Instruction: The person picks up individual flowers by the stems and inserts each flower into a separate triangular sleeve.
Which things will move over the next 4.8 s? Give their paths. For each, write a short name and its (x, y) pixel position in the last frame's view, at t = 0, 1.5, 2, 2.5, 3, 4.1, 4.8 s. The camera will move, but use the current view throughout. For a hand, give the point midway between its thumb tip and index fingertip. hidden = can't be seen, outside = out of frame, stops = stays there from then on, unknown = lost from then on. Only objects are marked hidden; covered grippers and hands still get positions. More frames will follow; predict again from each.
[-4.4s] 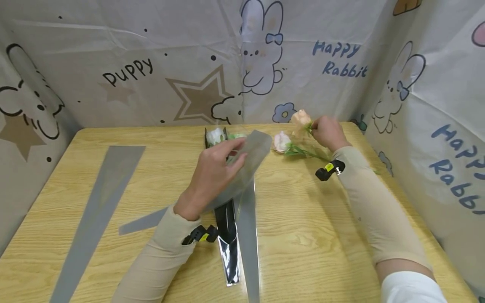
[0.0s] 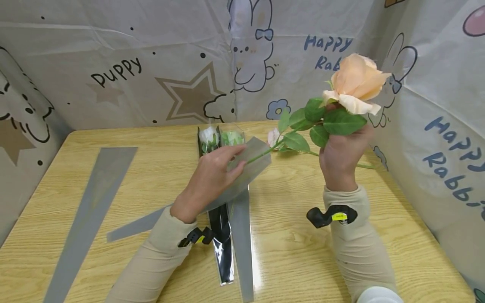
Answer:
peach rose: (354, 91) (310, 103) (305, 105) (293, 110) (283, 118) (282, 131) (281, 140)
gray translucent triangular sleeve: (211, 198) (211, 196) (211, 196) (212, 198) (212, 196) (207, 189) (207, 187)
right hand: (326, 101) (287, 114) (282, 117) (272, 125) (267, 130) (271, 139) (269, 145)

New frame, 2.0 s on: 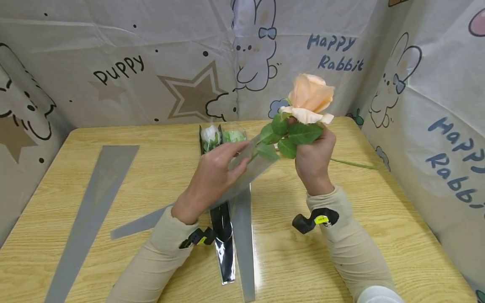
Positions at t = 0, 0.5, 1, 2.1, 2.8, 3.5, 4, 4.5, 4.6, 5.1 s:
peach rose: (308, 104) (297, 109) (286, 117) (285, 131) (284, 140) (282, 135) (278, 139) (268, 131) (266, 130) (265, 129)
gray translucent triangular sleeve: (214, 195) (214, 197) (214, 195) (210, 188) (210, 186) (207, 185) (207, 189) stops
left hand: (243, 150) (244, 150) (244, 150) (246, 150) (248, 152) (243, 149) (243, 149) (235, 144) stops
right hand: (285, 116) (275, 124) (270, 130) (274, 138) (272, 145) (288, 126) (282, 132) (275, 138) (271, 143) (255, 164)

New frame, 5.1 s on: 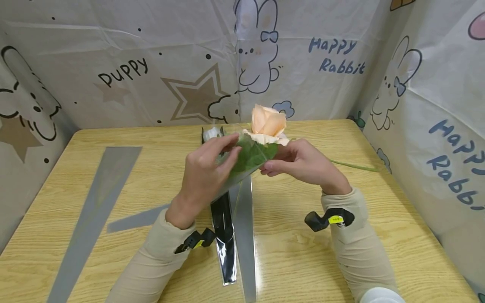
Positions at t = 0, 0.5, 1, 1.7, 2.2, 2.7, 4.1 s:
peach rose: (267, 130) (266, 130) (262, 126) (258, 132) (264, 139) (263, 136) (258, 150)
gray translucent triangular sleeve: (208, 191) (209, 192) (211, 199) (208, 201) (189, 189) (185, 183) (178, 182)
left hand: (234, 144) (236, 145) (228, 139) (229, 142) (224, 140) (221, 138) (227, 143)
right hand: (257, 164) (254, 160) (256, 159) (254, 162) (256, 162) (272, 147) (259, 152)

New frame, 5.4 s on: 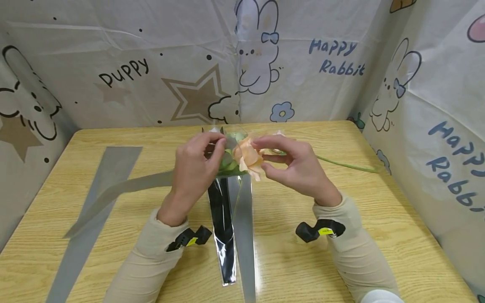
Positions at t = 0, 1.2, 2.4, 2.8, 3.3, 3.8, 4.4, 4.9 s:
left hand: (221, 141) (227, 145) (228, 146) (228, 146) (229, 145) (230, 146) stops

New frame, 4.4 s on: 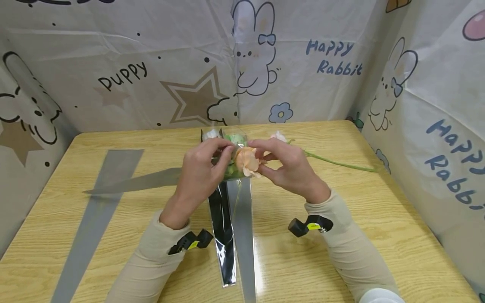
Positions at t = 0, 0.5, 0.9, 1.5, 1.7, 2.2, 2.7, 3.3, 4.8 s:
peach rose: (245, 162) (240, 164) (240, 165) (242, 163) (242, 160) (241, 165) (239, 169) (236, 174) (241, 170)
gray translucent triangular sleeve: (174, 177) (173, 175) (175, 172) (173, 187) (171, 188) (173, 189) (175, 188) (177, 188) (180, 200)
right hand: (249, 156) (243, 160) (240, 160) (246, 158) (250, 155) (248, 156) (242, 163) (231, 170) (236, 158)

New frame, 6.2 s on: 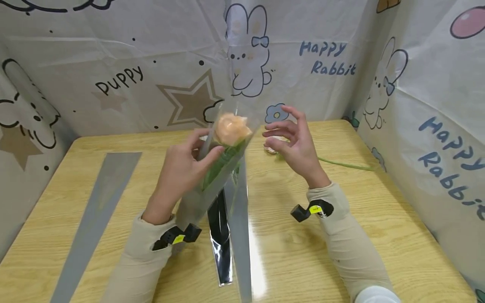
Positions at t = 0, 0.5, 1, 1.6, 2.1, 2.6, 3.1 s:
peach rose: (230, 133) (183, 126) (170, 128) (177, 144) (185, 150) stops
gray translucent triangular sleeve: (205, 187) (193, 189) (191, 198) (187, 206) (190, 212) stops
left hand: (215, 142) (176, 134) (164, 137) (170, 149) (179, 154) (179, 155) (152, 150)
right hand: (268, 125) (272, 121) (275, 121) (273, 126) (268, 134) stops

